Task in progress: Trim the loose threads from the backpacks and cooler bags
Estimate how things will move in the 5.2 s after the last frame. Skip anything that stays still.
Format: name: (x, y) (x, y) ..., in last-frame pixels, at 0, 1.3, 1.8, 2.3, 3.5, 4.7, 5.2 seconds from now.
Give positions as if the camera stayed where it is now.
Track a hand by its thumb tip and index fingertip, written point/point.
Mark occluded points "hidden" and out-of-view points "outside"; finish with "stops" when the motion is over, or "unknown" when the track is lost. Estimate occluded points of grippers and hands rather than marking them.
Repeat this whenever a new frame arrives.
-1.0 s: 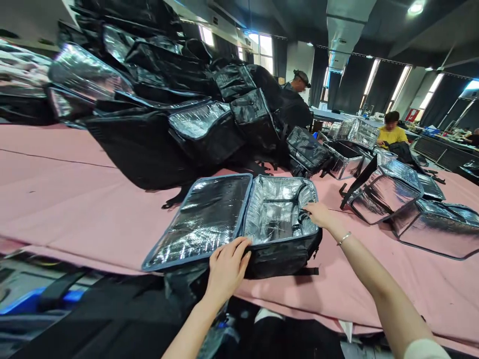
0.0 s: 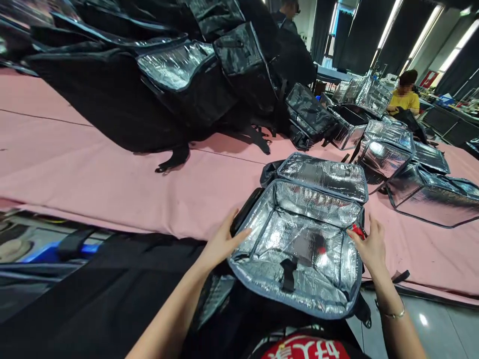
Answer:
black thread snips with red ribbon: (359, 231) (367, 248) (338, 265) (313, 297) (312, 296) (319, 280) (313, 287)
left hand: (250, 228)/(240, 210) (248, 264)/(244, 246) (307, 304)/(303, 285) (300, 303)/(299, 286) (302, 306)/(301, 287) (301, 296)/(302, 286) (300, 301)/(304, 289)
right hand: (350, 230)/(366, 215) (365, 249)/(362, 237) (332, 270)/(332, 255) (317, 303)/(312, 294) (313, 297)/(309, 297) (307, 286)/(307, 289) (304, 288)/(308, 295)

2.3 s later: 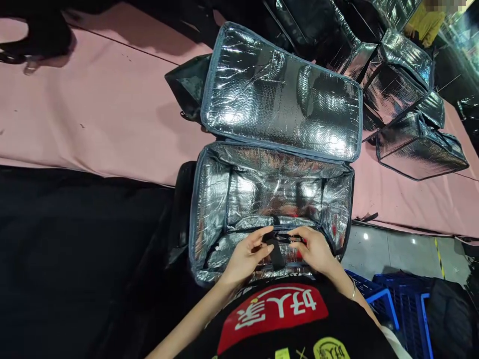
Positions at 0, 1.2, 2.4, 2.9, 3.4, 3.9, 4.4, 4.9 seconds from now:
black thread snips with red ribbon: (289, 239) (288, 239) (296, 225) (289, 231) (291, 235) (285, 236) (287, 236) (289, 232)
right hand: (293, 244)/(288, 237) (289, 239)/(285, 239) (282, 231)/(283, 233) (280, 232)/(283, 238) (287, 237)/(284, 241) (284, 240)/(280, 240) (284, 240)/(280, 241) (281, 235)/(280, 235)

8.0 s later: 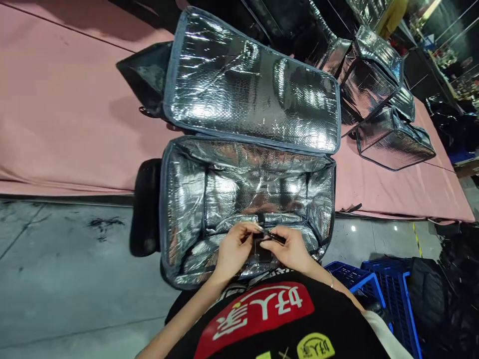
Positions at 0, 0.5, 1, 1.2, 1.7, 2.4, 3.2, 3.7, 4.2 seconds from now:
black thread snips with red ribbon: (274, 237) (287, 235) (335, 238) (335, 237) (338, 235) (341, 230) (341, 225) (341, 222) (321, 249)
left hand: (254, 236)/(259, 234) (269, 236)/(264, 231) (180, 247)/(186, 244) (149, 263)/(145, 285) (161, 266)/(150, 290) (277, 240)/(271, 226) (279, 256)/(273, 256) (295, 249)/(292, 254) (297, 256)/(293, 263)
right hand: (261, 243)/(265, 246) (279, 237)/(286, 239) (327, 237)/(332, 241) (326, 236)/(331, 241) (330, 235)/(333, 242) (335, 230)/(338, 237) (336, 228)/(340, 235) (337, 227)/(339, 233) (317, 251)/(314, 243)

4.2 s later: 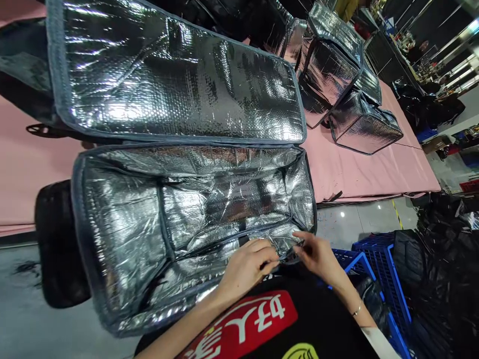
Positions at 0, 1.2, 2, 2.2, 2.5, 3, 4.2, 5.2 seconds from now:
black foil-lined cooler backpack: (202, 191) (215, 190) (221, 189) (223, 189) (224, 187) (225, 189) (225, 188) (212, 196)
black thread snips with red ribbon: (301, 245) (301, 266) hidden hidden hidden (210, 284) (212, 288) (261, 136)
left hand: (276, 258)/(273, 266) (255, 271)/(257, 265) (169, 325)/(188, 314) (163, 328)/(182, 321) (162, 333)/(183, 319) (169, 323)/(180, 320) (138, 326)/(144, 334) (224, 140)/(219, 154)
right hand: (297, 249)/(293, 241) (300, 266)/(294, 267) (295, 266)/(290, 265) (294, 265)/(290, 264) (296, 266)/(292, 266) (203, 296)/(204, 293) (207, 295)/(213, 291) (253, 143)/(262, 151)

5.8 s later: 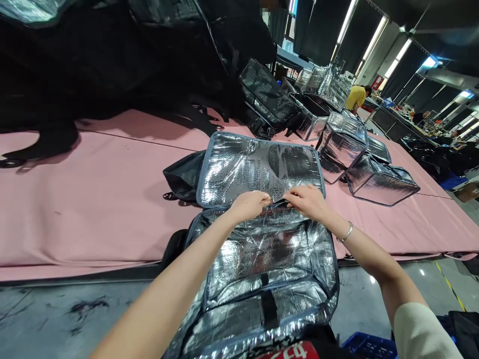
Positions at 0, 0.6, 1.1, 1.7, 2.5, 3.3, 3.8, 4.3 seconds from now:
black foil-lined cooler backpack: (262, 241) (260, 243) (260, 245) (259, 243) (255, 246) (250, 256) (252, 250) (252, 249)
black thread snips with red ribbon: (281, 201) (278, 203) (278, 201) (292, 199) (291, 205) (299, 213) (297, 214) (287, 223)
left hand: (271, 202)/(270, 209) (267, 202)/(268, 208) (263, 202)/(266, 205) (277, 211)/(275, 212) (280, 213)/(278, 216) (266, 221)/(271, 224) (275, 215)/(276, 223) (273, 216)/(274, 224)
right hand: (288, 202)/(285, 199) (281, 204)/(279, 198) (280, 201)/(280, 199) (289, 205)/(290, 202) (297, 205)/(297, 204) (286, 214)/(282, 222) (284, 215)/(286, 223) (283, 228)/(287, 225)

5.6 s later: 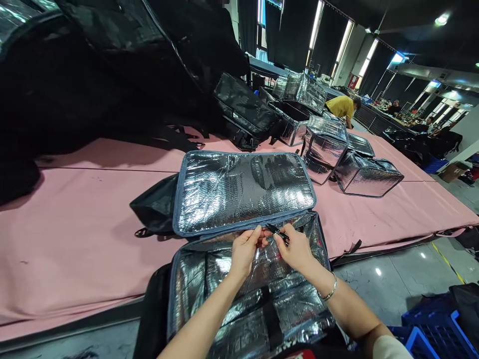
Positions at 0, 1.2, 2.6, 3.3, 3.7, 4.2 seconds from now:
black thread snips with red ribbon: (278, 233) (278, 234) (280, 232) (273, 225) stops
left hand: (264, 226)/(267, 233) (262, 226)/(265, 237) (256, 223)/(259, 225) (241, 224)/(242, 223) (249, 226)/(251, 220) (253, 227)/(254, 224)
right hand: (277, 236)/(279, 235) (278, 237)/(278, 237) (278, 235)/(279, 235) (267, 227)/(270, 234) (261, 226)/(265, 235) (262, 229)/(262, 234)

